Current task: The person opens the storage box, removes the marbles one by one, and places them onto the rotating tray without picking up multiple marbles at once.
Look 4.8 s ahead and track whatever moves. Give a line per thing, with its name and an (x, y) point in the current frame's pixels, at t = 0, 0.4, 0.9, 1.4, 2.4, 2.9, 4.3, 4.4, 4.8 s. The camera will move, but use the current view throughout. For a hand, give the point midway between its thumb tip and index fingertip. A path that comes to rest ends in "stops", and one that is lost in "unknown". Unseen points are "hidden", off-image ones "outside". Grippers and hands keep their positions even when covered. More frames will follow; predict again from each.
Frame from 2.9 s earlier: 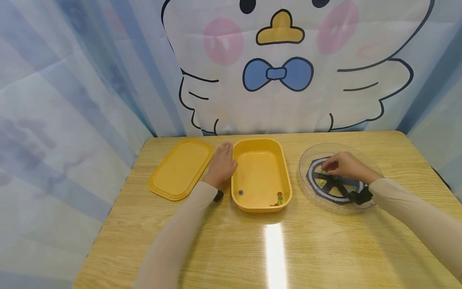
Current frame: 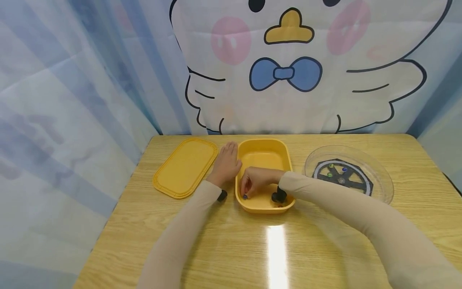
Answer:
blue glass marble: (245, 197) (245, 200) (244, 199) (249, 186) (321, 163) (318, 170) stops
right hand: (245, 196) (245, 199) (245, 199) (249, 186) (321, 164) (318, 170) (376, 160) (382, 165) (391, 174)

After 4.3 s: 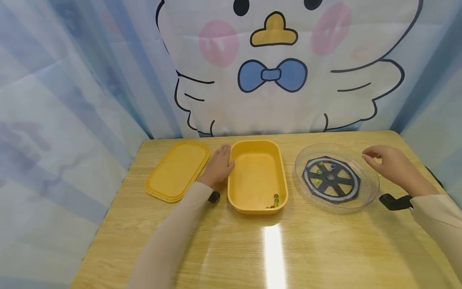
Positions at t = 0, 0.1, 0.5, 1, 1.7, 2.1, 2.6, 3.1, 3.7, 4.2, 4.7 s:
dark green glass marble: (276, 196) (276, 196) (276, 196) (276, 196) (276, 196) (276, 196) (277, 196) (278, 179) (325, 165) (338, 180) (335, 183)
left hand: (234, 152) (234, 152) (235, 151) (274, 162) (279, 191) (278, 196) (277, 197) (280, 180) (324, 165) (339, 180) (335, 184)
right hand: (360, 156) (367, 160) (376, 169) (373, 170) stops

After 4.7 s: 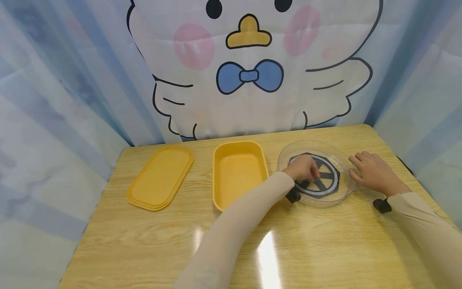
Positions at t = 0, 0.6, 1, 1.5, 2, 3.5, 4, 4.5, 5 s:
green glass marble: (261, 200) (261, 200) (261, 200) (261, 200) (261, 200) (261, 198) (267, 173) (305, 164) (325, 177)
left hand: (316, 179) (315, 181) (316, 173) (287, 175) (266, 192) (261, 197) (270, 174) (305, 165) (326, 178)

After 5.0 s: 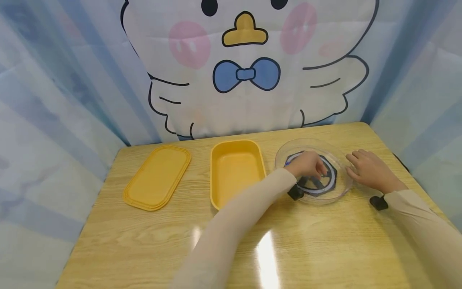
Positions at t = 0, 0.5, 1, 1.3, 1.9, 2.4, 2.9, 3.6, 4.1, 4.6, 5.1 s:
green glass marble: (322, 175) (324, 181) (323, 182) (319, 184) stops
yellow-green glass marble: (258, 203) (258, 203) (258, 203) (258, 203) (258, 203) (258, 203) (259, 201) (256, 199) (255, 191) (279, 163) (316, 159)
left hand: (323, 177) (324, 182) (324, 182) (324, 181) (306, 178) (263, 192) (261, 204) (257, 200) (258, 192) (281, 165) (317, 161)

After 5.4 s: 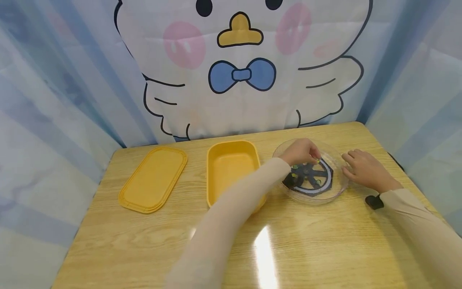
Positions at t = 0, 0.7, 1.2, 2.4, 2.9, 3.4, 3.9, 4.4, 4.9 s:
yellow-green glass marble: (318, 160) (320, 170) stops
left hand: (319, 161) (320, 170) (320, 171) (283, 171) (247, 196) (249, 200) (248, 202) (247, 206) (251, 207)

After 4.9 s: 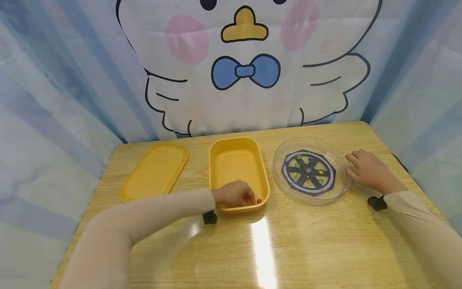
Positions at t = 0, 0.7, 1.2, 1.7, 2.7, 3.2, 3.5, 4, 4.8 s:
clear yellowish glass marble: (252, 202) (254, 181) (285, 162) (313, 164) (317, 174) (321, 178) stops
left hand: (253, 205) (256, 181) (287, 161) (314, 163) (317, 175) (317, 172) (313, 162) (279, 165) (254, 203)

